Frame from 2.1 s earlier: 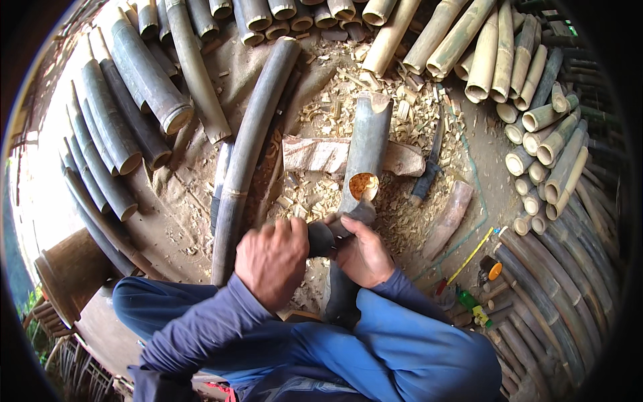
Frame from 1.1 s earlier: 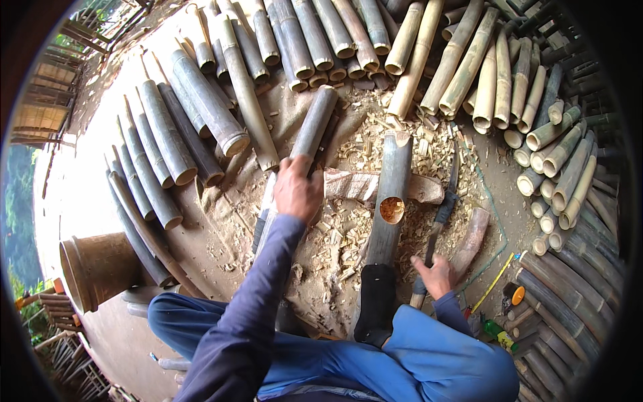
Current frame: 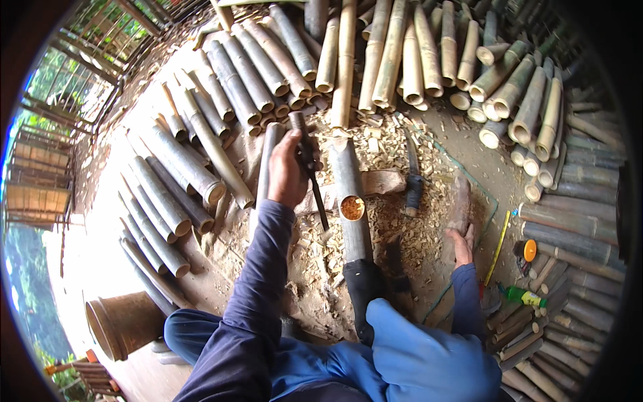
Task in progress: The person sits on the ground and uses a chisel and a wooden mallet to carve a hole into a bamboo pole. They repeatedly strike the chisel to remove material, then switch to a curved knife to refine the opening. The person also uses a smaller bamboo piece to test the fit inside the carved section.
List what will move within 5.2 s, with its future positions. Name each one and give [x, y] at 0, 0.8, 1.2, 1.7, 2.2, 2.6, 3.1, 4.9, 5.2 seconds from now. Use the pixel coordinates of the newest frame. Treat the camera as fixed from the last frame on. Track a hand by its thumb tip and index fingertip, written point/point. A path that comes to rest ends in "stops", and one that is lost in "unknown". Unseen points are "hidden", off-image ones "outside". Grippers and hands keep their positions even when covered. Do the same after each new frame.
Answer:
wooden mallet block: [459, 213] [499, 243] [457, 221] [487, 204] [426, 190] [299, 151] [254, 213] [299, 170] [422, 167]
long chisel: [308, 169] [394, 212] [392, 218] [400, 170] [289, 195] [276, 210] hidden [229, 247] [249, 381]
long dark bamboo pole: [267, 181] [267, 181] [267, 181] [267, 181] [267, 181] [267, 181] [267, 181] [267, 181] [266, 224]
left hand: [308, 132]/[321, 129] [414, 220]/[416, 209] [415, 224]/[409, 214] [420, 183]/[411, 187] [306, 163]/[313, 163] [289, 178]/[305, 184] [327, 195]/[322, 187] [282, 191]/[285, 192] [282, 242]/[258, 235]
right hand: [454, 231]/[470, 223] [470, 261]/[505, 246] [440, 262]/[484, 224] [464, 236]/[498, 204] [434, 241]/[456, 170] [367, 206]/[326, 109] [308, 215]/[241, 203] [366, 207]/[316, 135] [432, 210]/[446, 144]

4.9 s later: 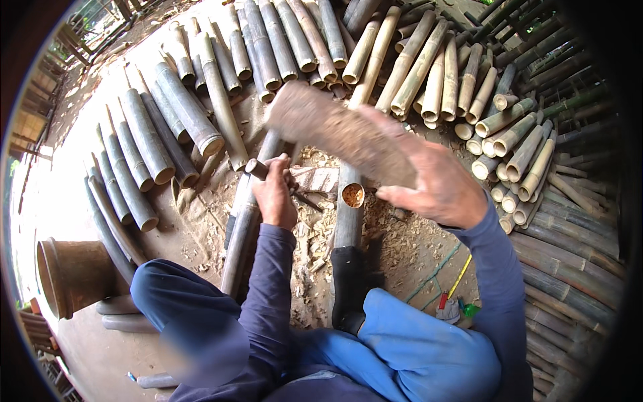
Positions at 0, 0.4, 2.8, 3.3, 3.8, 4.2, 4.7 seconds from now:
wooden mallet block: [347, 136] [436, 170] hidden hidden [425, 218] [422, 225] [418, 236]
long chisel: [286, 187] [288, 218] stops
long dark bamboo pole: [248, 206] [248, 194] [562, 186] [213, 146] [460, 149] [462, 187] [456, 215]
left hand: [283, 161]/[284, 163] [258, 217]/[234, 204] [458, 222]/[476, 166] [311, 229]/[341, 150] [381, 215]/[384, 142] [385, 204]/[396, 170] [423, 230]/[433, 188]
right hand: [389, 190]/[371, 111] [433, 209]/[455, 158] unknown

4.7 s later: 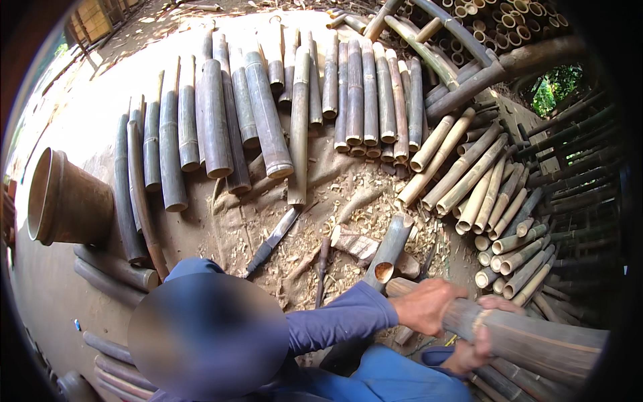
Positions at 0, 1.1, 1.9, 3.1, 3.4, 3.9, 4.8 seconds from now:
curved knife with wrapped handle: hidden [397, 332] [426, 354] [424, 352] [428, 354] stops
bamboo pole with carved hole: [380, 276] [380, 276] [361, 283] [359, 277] [367, 275] [366, 277] [359, 275]
long dark bamboo pole: [482, 324] [212, 169] [206, 178] stops
left hand: [442, 321]/[461, 294] [224, 161]/[200, 141] [371, 293]/[349, 271] [362, 277]/[342, 250] [372, 285]/[356, 267] [375, 280]/[365, 269] [372, 270]/[359, 260]
right hand: [483, 333]/[504, 303] [364, 355]/[378, 346] [400, 342]/[406, 342] [393, 337]/[401, 336] unknown

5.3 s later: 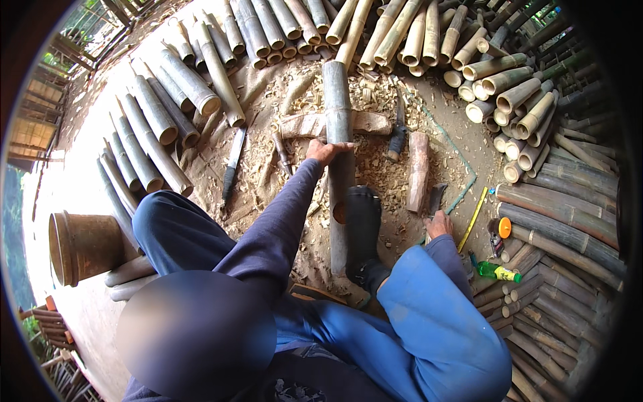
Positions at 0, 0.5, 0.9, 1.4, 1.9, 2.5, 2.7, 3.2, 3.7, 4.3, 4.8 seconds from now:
wooden mallet block: [418, 172] [418, 172] [415, 168] [420, 165] [375, 213] stops
bamboo pole with carved hole: [341, 163] [338, 164] [338, 164] [338, 164] [338, 164] [338, 164] [341, 160] [340, 152] [340, 151] [340, 151] [335, 142]
long straight knife with black handle: [232, 166] [232, 166] [228, 174] [305, 119] [405, 164] [388, 150] [383, 131] [368, 141] [444, 162] [396, 148] [374, 108]
left hand: [345, 146]/[331, 148] [261, 170]/[238, 163] [231, 181]/[219, 185] [298, 131]/[289, 134] [389, 203]/[382, 173] [327, 171]/[318, 175] [333, 156]/[319, 161] [338, 150]/[326, 158] [278, 163]/[261, 163] [277, 125]/[257, 128] [334, 135]/[321, 143]
right hand: [423, 218]/[432, 215] [436, 210]/[447, 209] [404, 193]/[429, 184] [413, 195]/[426, 178] [409, 201]/[401, 192] [397, 165]/[393, 166] [393, 144]/[396, 145] [377, 146]/[386, 143] [447, 164]/[455, 167] [403, 158]/[410, 161] [385, 117]/[392, 114]

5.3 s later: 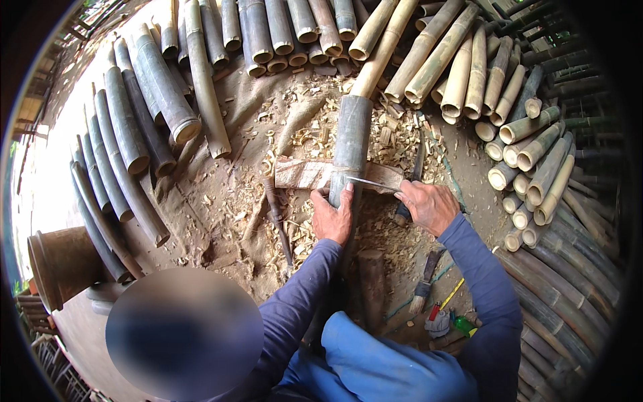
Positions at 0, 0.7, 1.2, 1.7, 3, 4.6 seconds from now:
wooden mallet block: [372, 287] [372, 287] [372, 287] hidden [410, 261] [425, 38]
bamboo pole with carved hole: [346, 193] [347, 205] [347, 205] [338, 219] [344, 211] [344, 211]
long straight knife with black handle: [392, 189] [423, 205] [340, 213] [310, 188] [312, 163] [307, 171]
left hand: [347, 186]/[326, 194] [305, 201]/[296, 197] [342, 255]/[344, 246] [344, 218]/[311, 220] [306, 171]/[287, 163] [302, 181]/[280, 169]
right hand: [401, 195]/[411, 193] [430, 208]/[438, 210] [383, 296]/[401, 279] [382, 300]/[398, 282] [397, 296]/[403, 277] [448, 134]/[448, 80]

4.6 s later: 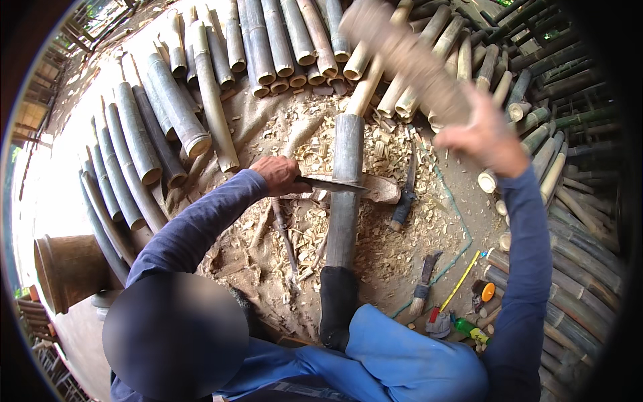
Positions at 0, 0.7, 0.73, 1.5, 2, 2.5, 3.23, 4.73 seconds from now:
wooden mallet block: [414, 62] [487, 139] [487, 151] [429, 201] [377, 236] [371, 237] [366, 280] [453, 191]
long straight knife with black handle: [313, 182] [319, 180] [319, 181] [311, 226] [306, 224] [314, 221] [318, 219] [318, 180]
left hand: [309, 191]/[288, 181] [311, 193]/[292, 186] [310, 193]/[293, 189] [295, 232]/[290, 217] [289, 220]/[286, 218] [290, 217]/[287, 216] [289, 214]/[289, 212] [311, 191]/[294, 190]
right hand: [435, 144]/[437, 97] [480, 187]/[453, 150] [480, 195]/[451, 153] [421, 234]/[424, 214] [403, 248]/[406, 226] [404, 226]/[396, 217] [393, 239]/[388, 229] [434, 223]/[446, 201]

